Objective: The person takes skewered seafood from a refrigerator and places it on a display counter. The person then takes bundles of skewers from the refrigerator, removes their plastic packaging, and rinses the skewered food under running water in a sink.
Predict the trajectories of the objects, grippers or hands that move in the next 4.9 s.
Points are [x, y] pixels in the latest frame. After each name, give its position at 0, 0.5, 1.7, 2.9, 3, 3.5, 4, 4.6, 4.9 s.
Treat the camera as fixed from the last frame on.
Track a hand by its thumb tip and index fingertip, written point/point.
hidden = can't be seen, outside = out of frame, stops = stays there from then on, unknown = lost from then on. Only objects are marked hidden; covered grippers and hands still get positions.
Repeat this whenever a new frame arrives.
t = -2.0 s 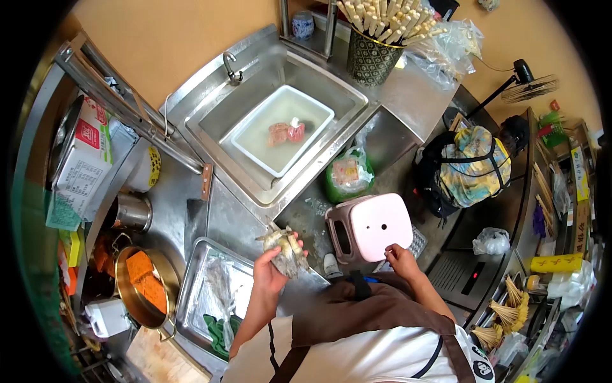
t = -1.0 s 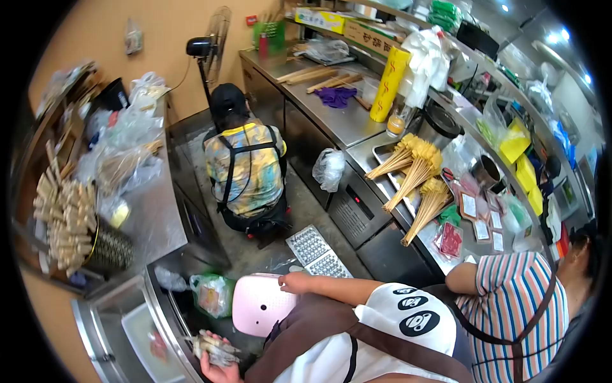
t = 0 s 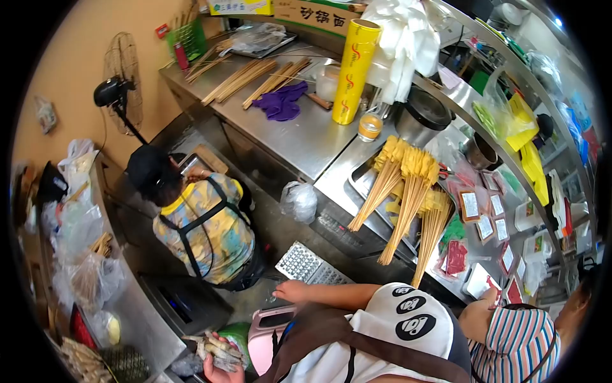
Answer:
handful of raw shrimp: [220, 350] outside [198, 327] [175, 270] [178, 272] [191, 276] [209, 281] outside outside
clear plastic tub of garlic: [328, 82] [328, 82] [323, 70] [304, 100] [302, 100] [292, 93] [257, 127] hidden hidden
left hand: [206, 353]/[205, 336] outside [171, 309]/[171, 298] [157, 234]/[166, 224] [158, 235]/[166, 226] [162, 245]/[170, 235] [170, 291]/[171, 275] outside outside
right hand: [273, 295]/[280, 296] [281, 331]/[287, 327] [317, 80]/[325, 73] [310, 123]/[308, 124] [308, 121]/[309, 122] [299, 114]/[297, 105] [221, 203]/[212, 201] [203, 353]/[197, 354] [202, 363]/[198, 363]

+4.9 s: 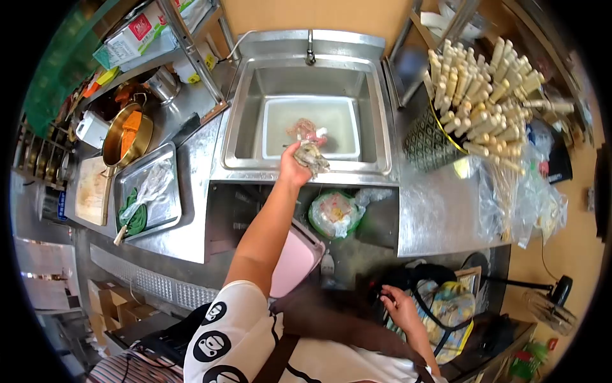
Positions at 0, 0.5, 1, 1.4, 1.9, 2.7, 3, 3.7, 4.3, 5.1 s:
handful of raw shrimp: [310, 156] [323, 122] [323, 122] [323, 122] hidden hidden hidden hidden hidden hidden
clear plastic bag: [155, 182] [155, 182] [155, 182] [155, 182] [155, 182] [130, 181] [107, 173] [106, 150] [105, 153] [98, 148]
gray shrimp skewer with wooden handle: [137, 206] [137, 206] [137, 206] [137, 206] [137, 206] [120, 222] [115, 213] [110, 181] [103, 183] [95, 178]
yellowish shrimp skewer with wooden handle: [139, 208] [139, 208] [139, 208] [139, 208] [139, 208] [121, 223] [116, 213] [111, 181] [104, 182] [96, 179]
left hand: [298, 141]/[316, 137] [305, 147]/[320, 146] [284, 290]/[289, 291] [243, 327]/[244, 319] [206, 349]/[205, 338] [105, 263]/[95, 255] [112, 239]/[111, 236] [107, 206]/[106, 202] [96, 207]/[99, 206] [88, 203]/[89, 201]
right hand: [383, 300]/[385, 288] [394, 284]/[396, 275] [362, 272]/[364, 271] [281, 309]/[280, 299] [169, 272]/[167, 259] [121, 204]/[118, 207] [100, 204]/[92, 204] [102, 178]/[96, 169] [105, 172]/[104, 166] [90, 174]/[89, 173]

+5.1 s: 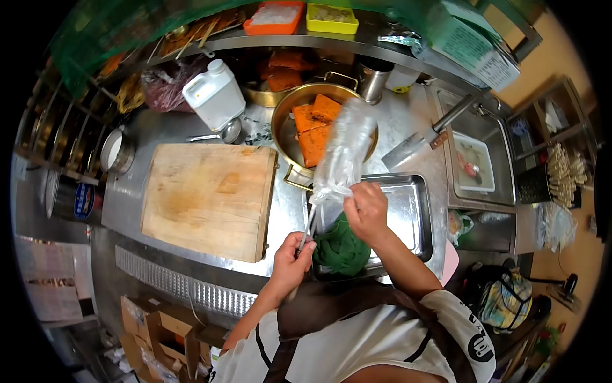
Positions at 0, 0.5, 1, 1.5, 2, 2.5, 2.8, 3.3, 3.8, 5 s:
clear plastic bag: [344, 148] [366, 146] [421, 145] [406, 193] [388, 206] hidden hidden hidden hidden hidden
gray shrimp skewer with wooden handle: [318, 199] [336, 204] [352, 214] [313, 187] [262, 193] [161, 243] [124, 292] [119, 320] [113, 339] [58, 289]
yellowish shrimp skewer with wooden handle: [322, 201] [341, 208] [364, 225] [329, 201] [275, 196] [171, 237] [125, 285] [118, 310] [113, 334] [58, 284]
left hand: [314, 246]/[312, 242] [331, 257]/[332, 251] [322, 276]/[327, 269] [296, 264]/[294, 250] [249, 267]/[243, 255] [185, 296]/[176, 292] [146, 319]/[145, 317] [125, 323]/[127, 322] [113, 332]/[114, 331] [59, 295]/[60, 295]
right hand: [349, 197]/[353, 196] [445, 161]/[443, 148] [465, 127]/[462, 126] [430, 181]/[437, 172] [404, 185]/[412, 170] [306, 183]/[309, 165] [167, 233]/[168, 219] [93, 250]/[93, 248] [72, 280]/[74, 279] [37, 257]/[36, 255]

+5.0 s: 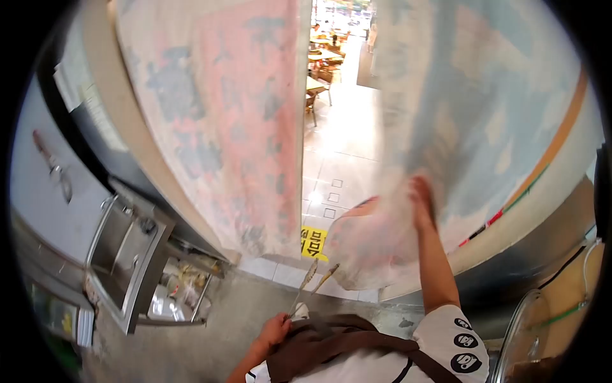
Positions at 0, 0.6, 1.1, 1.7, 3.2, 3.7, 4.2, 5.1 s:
gray shrimp skewer with wooden handle: [302, 286] [322, 169] [318, 123] [354, 93] [354, 53] [356, 44] [351, 39] [348, 33]
yellowish shrimp skewer with wooden handle: [318, 285] [330, 171] [324, 124] [358, 93] [357, 54] [359, 45] [353, 40] [349, 34]
left hand: [289, 321]/[287, 318] [313, 190]/[314, 192] [320, 136]/[320, 137] [356, 98]/[356, 100] [356, 55]/[356, 56] [358, 47]/[358, 47] [354, 41]/[354, 42] [350, 34]/[350, 34]
right hand: [417, 189]/[418, 178] [466, 181]/[469, 179] [381, 125]/[378, 128] [395, 142]/[397, 145] [375, 62]/[375, 63] [383, 71]/[384, 72] [366, 46]/[366, 47] [363, 44]/[363, 45]

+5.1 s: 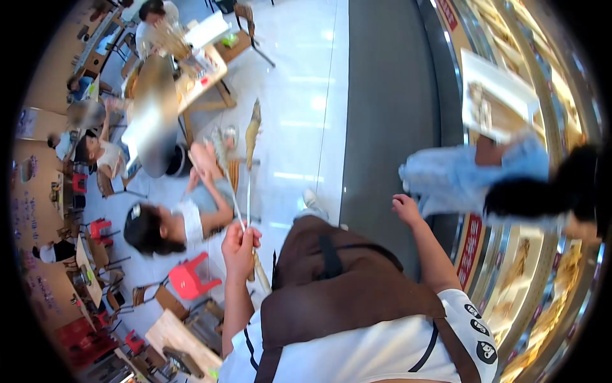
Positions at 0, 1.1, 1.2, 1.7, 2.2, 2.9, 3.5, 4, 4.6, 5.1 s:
gray shrimp skewer with wooden handle: [226, 174] outside outside outside outside outside outside outside hidden hidden
yellowish shrimp skewer with wooden handle: [250, 169] outside outside outside outside outside outside outside outside hidden
left hand: [250, 229]/[249, 224] outside outside outside outside outside outside outside outside unknown
right hand: [395, 201]/[395, 199] outside outside outside outside outside outside outside outside unknown

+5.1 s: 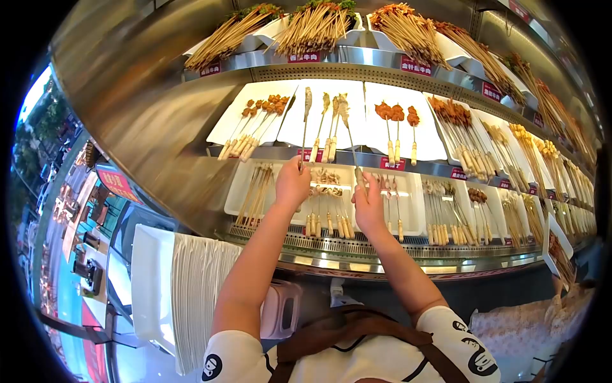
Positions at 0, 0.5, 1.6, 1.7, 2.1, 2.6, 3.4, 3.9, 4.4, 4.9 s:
gray shrimp skewer with wooden handle: [305, 124] [311, 112] [307, 116] stops
yellowish shrimp skewer with wooden handle: [349, 134] [337, 111] stops
left hand: [306, 167]/[302, 161] [312, 133]/[306, 131] [311, 137]/[311, 124] [313, 130]/[311, 120] [318, 132]/[315, 125] [319, 145]/[325, 127] [322, 148]/[327, 127] [304, 133]/[296, 119] [299, 131]/[292, 116] [280, 122]/[272, 111]
right hand: [358, 188]/[363, 174] [335, 141]/[342, 135] [315, 134]/[324, 137] [315, 136]/[324, 138] [315, 148]/[328, 134] [329, 147]/[342, 136] [326, 149]/[341, 138] [348, 129]/[361, 113] [381, 131]/[389, 119] [385, 130]/[395, 125]

